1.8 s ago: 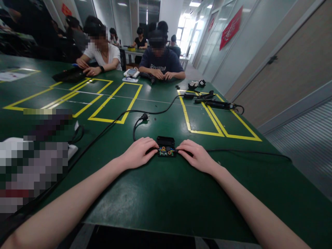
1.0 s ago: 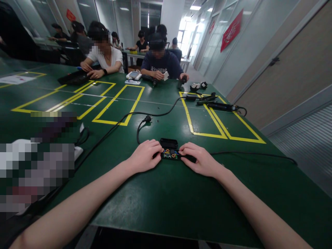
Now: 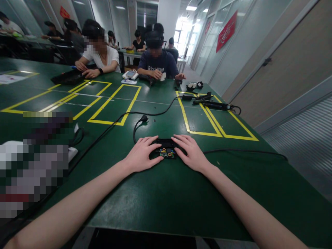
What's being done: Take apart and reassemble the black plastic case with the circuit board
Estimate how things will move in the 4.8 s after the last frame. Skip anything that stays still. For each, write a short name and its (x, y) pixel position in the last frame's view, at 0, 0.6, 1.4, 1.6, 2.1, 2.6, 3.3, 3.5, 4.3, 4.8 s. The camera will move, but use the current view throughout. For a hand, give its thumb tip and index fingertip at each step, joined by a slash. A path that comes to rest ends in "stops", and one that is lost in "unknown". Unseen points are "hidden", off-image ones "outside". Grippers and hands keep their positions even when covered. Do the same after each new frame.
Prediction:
black plastic case top half: (166, 142) (167, 143) (168, 145) (168, 146) (168, 148) (168, 151) (168, 155) (168, 156) (171, 158) (228, 117)
black plastic case bottom half: (167, 158) (168, 160) (168, 161) (168, 161) (168, 161) (168, 158) (168, 160) (168, 161) (171, 164) (221, 121)
left hand: (161, 158)/(162, 146) (161, 160)/(163, 149) (160, 160)/(167, 141) (160, 160)/(168, 142) (161, 160)/(167, 142) (162, 158)/(167, 146) (166, 161)/(166, 153) (167, 162)/(167, 153) (167, 161)/(171, 153) (161, 157)/(171, 151)
right hand: (176, 148)/(170, 140) (176, 149)/(174, 150) (177, 149)/(174, 145) (176, 149)/(173, 145) (176, 152)/(173, 149) (172, 161)/(172, 153) (170, 163)/(169, 156) (169, 163)/(168, 155) (174, 167)/(178, 160) (227, 122)/(234, 127)

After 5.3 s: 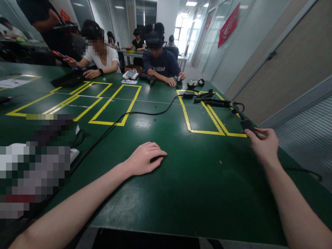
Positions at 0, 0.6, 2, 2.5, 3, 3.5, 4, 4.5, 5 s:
circuit board with black power cord: hidden hidden (244, 136) (254, 132) (218, 147) (168, 168) (169, 162) (168, 163) (165, 159)
black plastic case top half: (248, 125) (240, 131) hidden hidden hidden (168, 157) (167, 149) stops
black plastic case bottom half: (246, 129) (238, 135) (240, 138) (240, 136) (211, 154) (164, 184) (165, 179) (165, 179) (164, 173)
left hand: (162, 157)/(167, 156) (162, 156)/(166, 156) (162, 158)/(166, 159) (163, 159)/(166, 159) (163, 158)/(166, 160) (170, 176)/(167, 161) (168, 172)/(166, 157) (159, 162)/(163, 157) (159, 158)/(159, 155)
right hand: (240, 131)/(251, 132) (238, 135)/(243, 133) (256, 134)/(255, 135) (246, 133)/(255, 129) unknown

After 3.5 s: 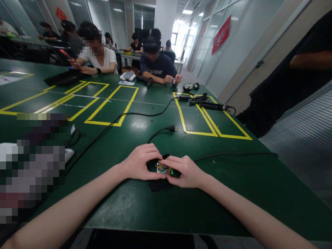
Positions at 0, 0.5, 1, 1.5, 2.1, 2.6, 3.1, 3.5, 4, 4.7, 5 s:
circuit board with black power cord: (164, 169) (165, 163) (164, 164) (162, 160) (162, 157) (162, 156) (161, 154) (161, 153) (164, 153) (163, 162) (162, 161)
black plastic case top half: (164, 157) (164, 150) (164, 150) (162, 148) (159, 144) (161, 145) stops
black plastic case bottom half: (160, 185) (161, 179) (161, 179) (160, 173) (161, 168) (161, 166) stops
left hand: (166, 176)/(163, 161) (164, 173)/(162, 158) (156, 162)/(159, 158) (155, 159)/(156, 156) (154, 155)/(156, 151) (154, 154)/(157, 152) (154, 153)/(158, 150) (155, 152)/(157, 149) (155, 150)/(153, 153) (149, 161)/(149, 163) (149, 160)/(151, 159)
right hand: (167, 173)/(158, 162) (167, 168)/(161, 159) (166, 169)/(161, 155) (167, 165)/(159, 156) (169, 163)/(166, 156) (172, 163)/(170, 161) (170, 159)/(167, 154) (168, 157)/(166, 149) (175, 153)/(173, 154) (174, 162)/(174, 163) (173, 161)/(174, 163)

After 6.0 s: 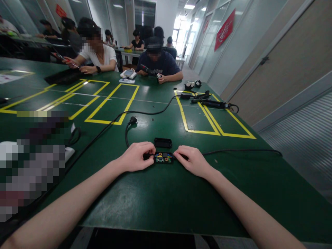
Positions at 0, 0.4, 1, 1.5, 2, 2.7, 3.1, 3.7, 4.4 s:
black plastic case top half: (163, 142) (163, 142) (163, 142) (163, 145) (164, 144) (164, 144) (164, 145) (165, 147) (164, 150)
left hand: (150, 157)/(152, 158) (151, 155)/(152, 157) (152, 153)/(151, 157) (154, 153)/(159, 149) (155, 154)/(160, 151) (154, 153)/(159, 151) (155, 153)/(159, 153) (155, 153)/(156, 156) (155, 154)/(154, 158)
right hand: (174, 153)/(176, 160) (173, 153)/(176, 160) (173, 151)/(167, 147) (173, 152)/(166, 152) (172, 153)/(166, 153) (173, 154)/(164, 153) (174, 154)/(165, 151) (179, 147)/(176, 139) (172, 152)/(169, 151)

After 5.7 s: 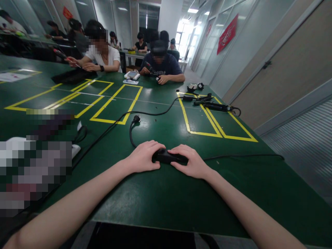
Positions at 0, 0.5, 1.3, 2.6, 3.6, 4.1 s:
black plastic case top half: (166, 154) (167, 156) (168, 157) (235, 130) (235, 134) hidden
black plastic case bottom half: (165, 160) (167, 161) (168, 161) (233, 133) (233, 138) hidden
left hand: (157, 162)/(164, 152) (162, 161)/(164, 155) (166, 162)/(167, 153) (168, 164)/(173, 159) (169, 165)/(171, 162) (168, 165)/(169, 162)
right hand: (172, 162)/(167, 155) (169, 163)/(165, 155) (168, 164)/(166, 156) (231, 132)/(238, 135) (232, 139)/(236, 136) unknown

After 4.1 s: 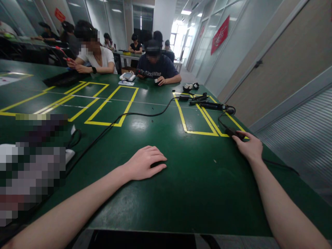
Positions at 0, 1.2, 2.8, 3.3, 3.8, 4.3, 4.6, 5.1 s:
circuit board with black power cord: hidden (236, 134) hidden (162, 176) (165, 170) (166, 176) (163, 168) (163, 166)
black plastic case top half: hidden hidden hidden (154, 163) (159, 155) (163, 151) (162, 150) (161, 152)
black plastic case bottom half: hidden (232, 136) hidden (158, 195) (157, 187) (158, 194) (162, 188) (158, 179)
left hand: (166, 166)/(167, 163) (166, 166)/(166, 164) (165, 166)/(166, 165) (164, 168)/(155, 166) (157, 182)/(162, 162) (162, 195)/(171, 158) (162, 193)/(170, 156) (160, 171)/(161, 160)

